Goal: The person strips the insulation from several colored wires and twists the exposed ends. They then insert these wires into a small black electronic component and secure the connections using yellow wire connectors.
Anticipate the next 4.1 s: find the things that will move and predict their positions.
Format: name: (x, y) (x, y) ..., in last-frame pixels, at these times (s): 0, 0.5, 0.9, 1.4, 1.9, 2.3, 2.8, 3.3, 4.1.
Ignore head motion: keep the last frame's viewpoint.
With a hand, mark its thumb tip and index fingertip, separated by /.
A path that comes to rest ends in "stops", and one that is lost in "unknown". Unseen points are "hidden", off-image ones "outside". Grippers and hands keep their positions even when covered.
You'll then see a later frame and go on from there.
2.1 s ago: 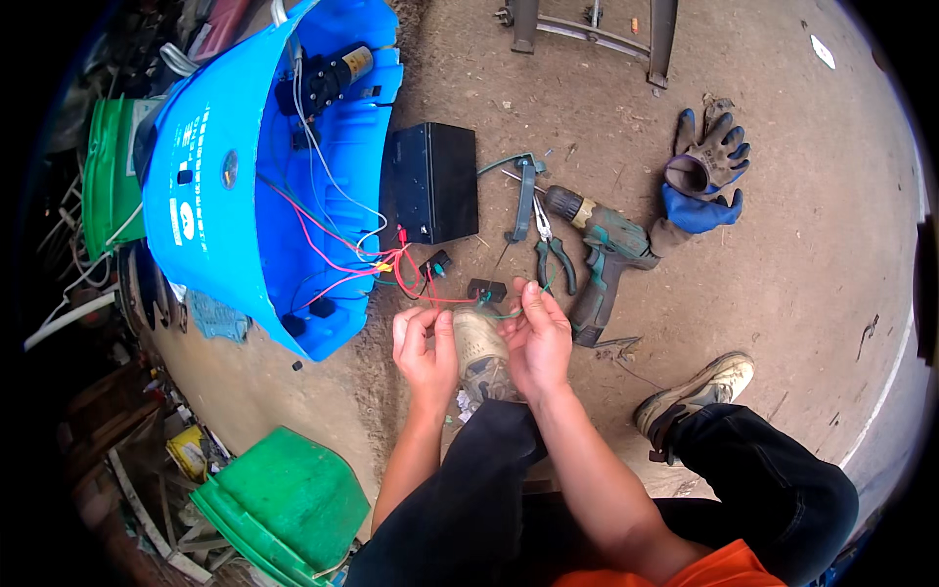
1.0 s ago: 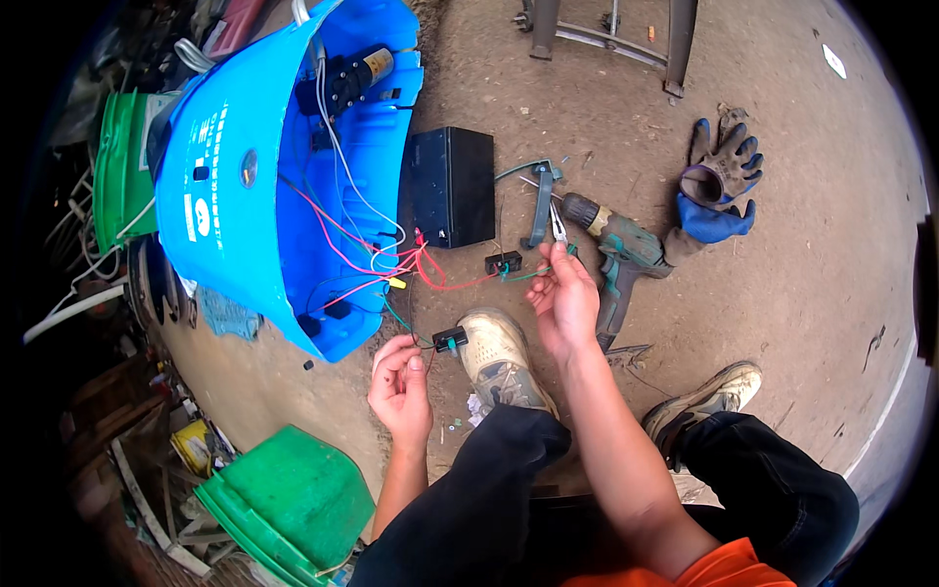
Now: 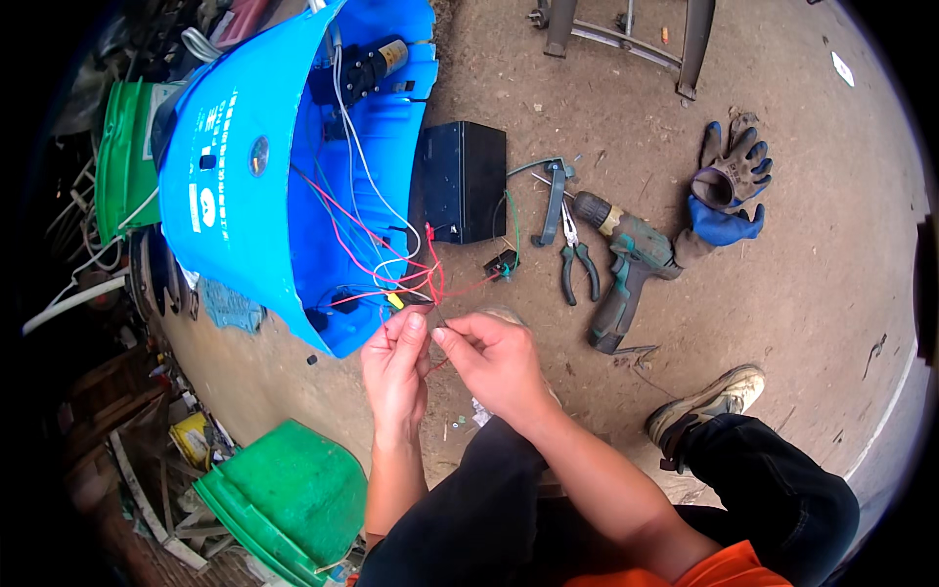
small black switch module with leads: (470, 334) (483, 318) (462, 332) hidden hidden hidden hidden (457, 314) (444, 313)
bunch of red and colored wires: (417, 282) (412, 283) (411, 280) (411, 263) stops
left hand: (411, 313)/(424, 315) (411, 289)/(414, 315) (407, 298)/(417, 312) (404, 305)/(416, 302) (407, 308)/(423, 307) (410, 308)/(425, 304) (413, 309)/(431, 307) (411, 317)/(424, 315) (416, 305)/(426, 306)
right hand: (438, 333)/(443, 331) (446, 349)/(454, 352) (509, 312)/(516, 310) (449, 310)/(442, 285) (442, 324)/(442, 310) (438, 323)/(446, 319) (446, 326)/(457, 332) (519, 260)/(510, 283) (472, 280)/(489, 286)

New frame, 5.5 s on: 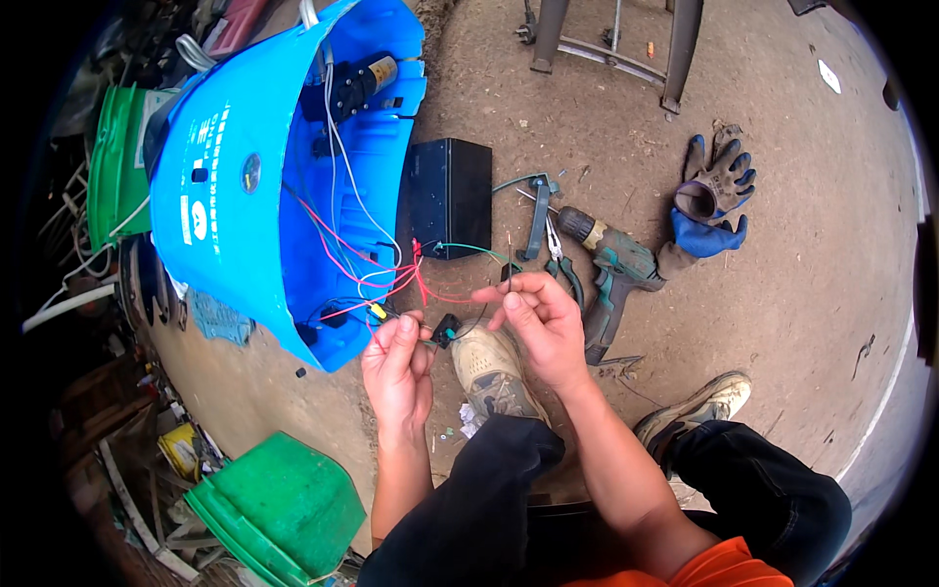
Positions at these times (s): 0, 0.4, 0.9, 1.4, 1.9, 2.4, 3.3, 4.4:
small black switch module with leads: (509, 273) (470, 311) (484, 311) (480, 292) hidden hidden (465, 297) (462, 300)
small black switch module with leads: (446, 330) (450, 328) (451, 327) (447, 335) (443, 342) (439, 350) stops
right hand: (506, 302)/(500, 292) (448, 356)/(454, 347) (441, 359)/(447, 355) (443, 340)/(448, 333) (444, 338)/(426, 319) (446, 333)/(425, 318) (447, 338)/(438, 322) (447, 340)/(441, 327)

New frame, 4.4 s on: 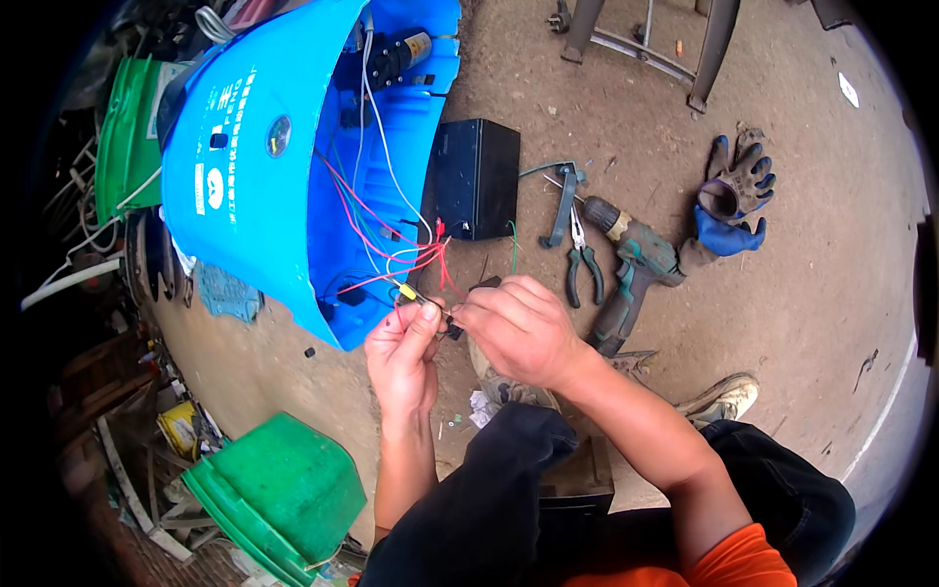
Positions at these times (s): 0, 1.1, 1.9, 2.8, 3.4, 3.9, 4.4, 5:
small black switch module with leads: (487, 283) hidden (491, 248) stops
small black switch module with leads: (453, 330) (459, 327) (439, 322) (441, 329) (442, 313) (443, 302) hidden hidden
left hand: (428, 308)/(436, 304) (445, 318)/(446, 303) (410, 360)/(428, 345) (427, 344)/(428, 333) (442, 341)/(435, 325) (451, 340)/(435, 312) (357, 348)/(348, 342) (350, 336)/(343, 337)
right hand: (470, 323)/(466, 309) (462, 306)/(464, 301) (522, 254)/(519, 245) (545, 266)/(550, 277) (558, 255)/(560, 263) (635, 218)/(631, 225) (622, 218)/(619, 227) (573, 249)/(572, 252)

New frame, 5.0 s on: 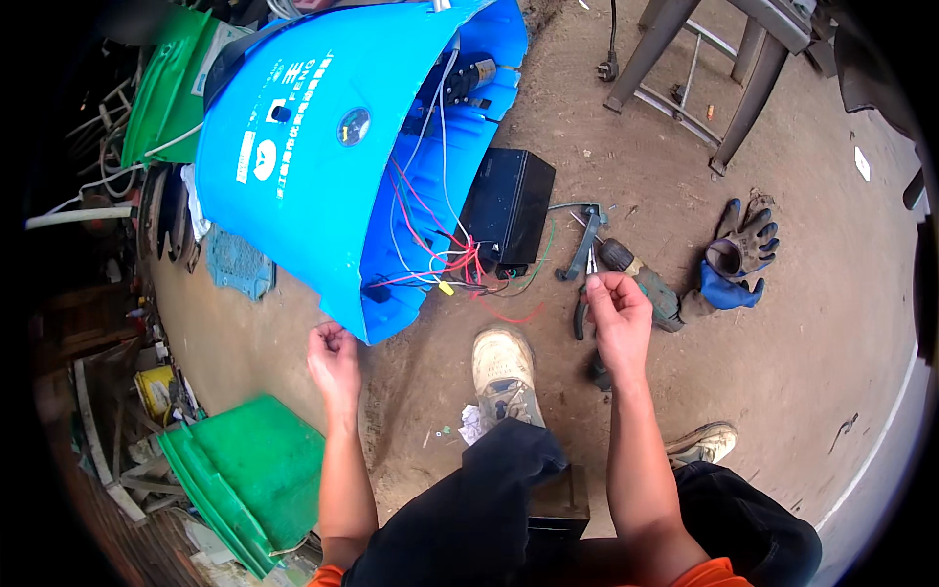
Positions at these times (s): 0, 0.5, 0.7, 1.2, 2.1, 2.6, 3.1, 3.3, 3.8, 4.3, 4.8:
yellow wire connector: hidden (499, 348) hidden hidden (509, 290) (494, 296) (496, 295) (494, 296) (488, 300) (483, 304) (492, 306)
left hand: (356, 334)/(348, 333) (480, 348)/(478, 341) (482, 339)/(479, 326) (480, 306)/(479, 277) (476, 300)/(479, 287) (482, 306)/(484, 290) (476, 301)/(479, 290) (476, 306)/(479, 294) (472, 305)/(474, 296) (475, 309)/(477, 297) (485, 320)/(480, 298)
right hand: (586, 284)/(584, 287) (491, 359)/(489, 343) (505, 327)/(503, 314) (491, 303)/(495, 294) (513, 293)/(509, 281) (501, 293)/(506, 292) (502, 299)/(505, 291) (488, 290)/(501, 298) (496, 303)/(501, 295) (483, 283)/(502, 307) (487, 264)/(477, 238)

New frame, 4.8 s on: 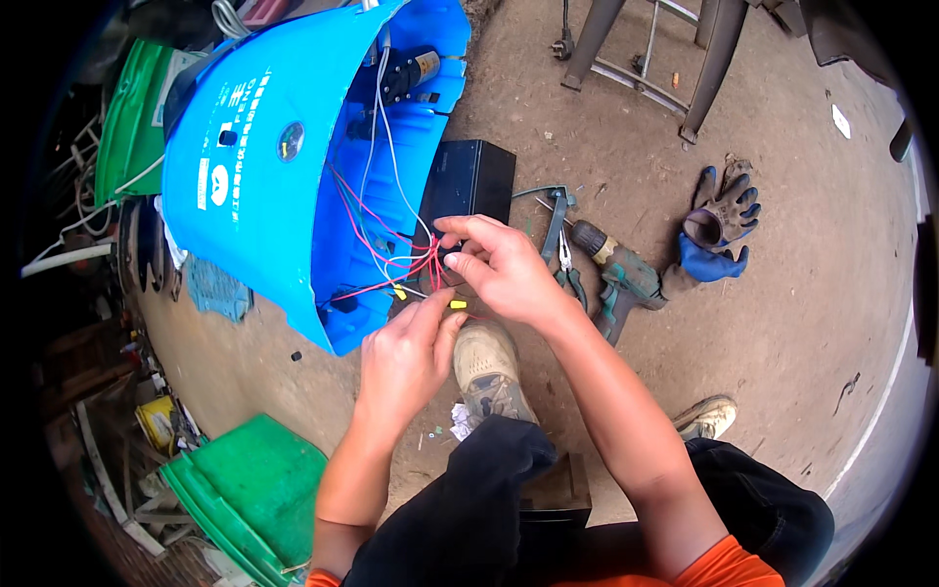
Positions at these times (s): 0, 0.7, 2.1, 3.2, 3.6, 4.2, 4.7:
left hand: (456, 317)/(448, 296) (442, 291)/(431, 260) (436, 295)/(436, 266) (437, 289)/(436, 268) (439, 288)/(443, 270) (438, 293)/(439, 272) (431, 287)/(440, 268)
right hand: (453, 259)/(440, 234) (463, 289)/(463, 279) (450, 277)/(453, 291) (462, 294)/(467, 286) (455, 281)/(461, 293) (465, 296)/(470, 285) (454, 280)/(460, 293)

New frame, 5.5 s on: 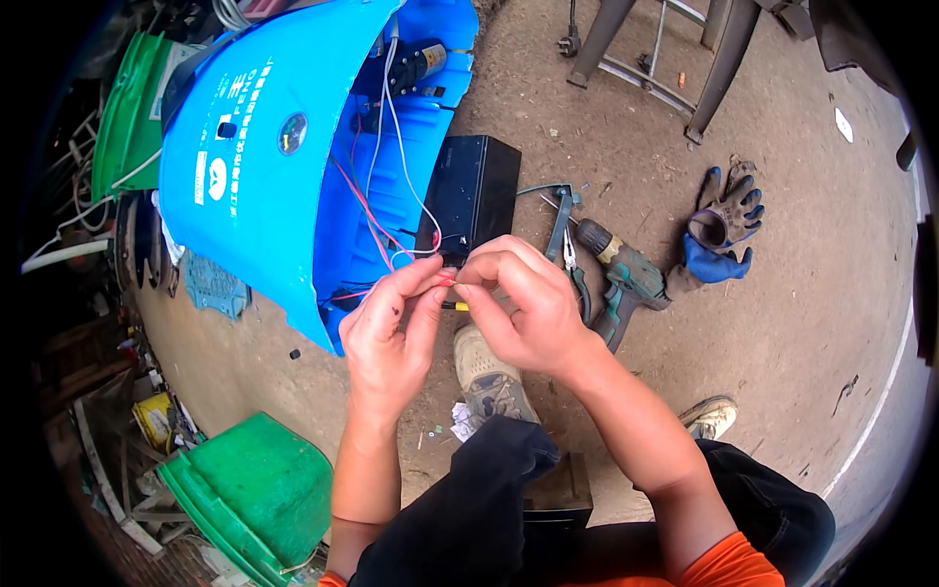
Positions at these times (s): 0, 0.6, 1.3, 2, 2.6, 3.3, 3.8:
left hand: (439, 290)/(433, 259) (432, 286)/(412, 280) (438, 288)/(424, 275) (440, 289)/(444, 268) (445, 292)/(440, 276) (443, 287)/(446, 278) (441, 286)/(439, 279)
right hand: (463, 291)/(468, 268) (457, 262)/(453, 266) (485, 244)/(489, 231) (471, 289)/(477, 282) (477, 293)/(473, 281) (468, 286)/(472, 295) (468, 293)/(472, 278)

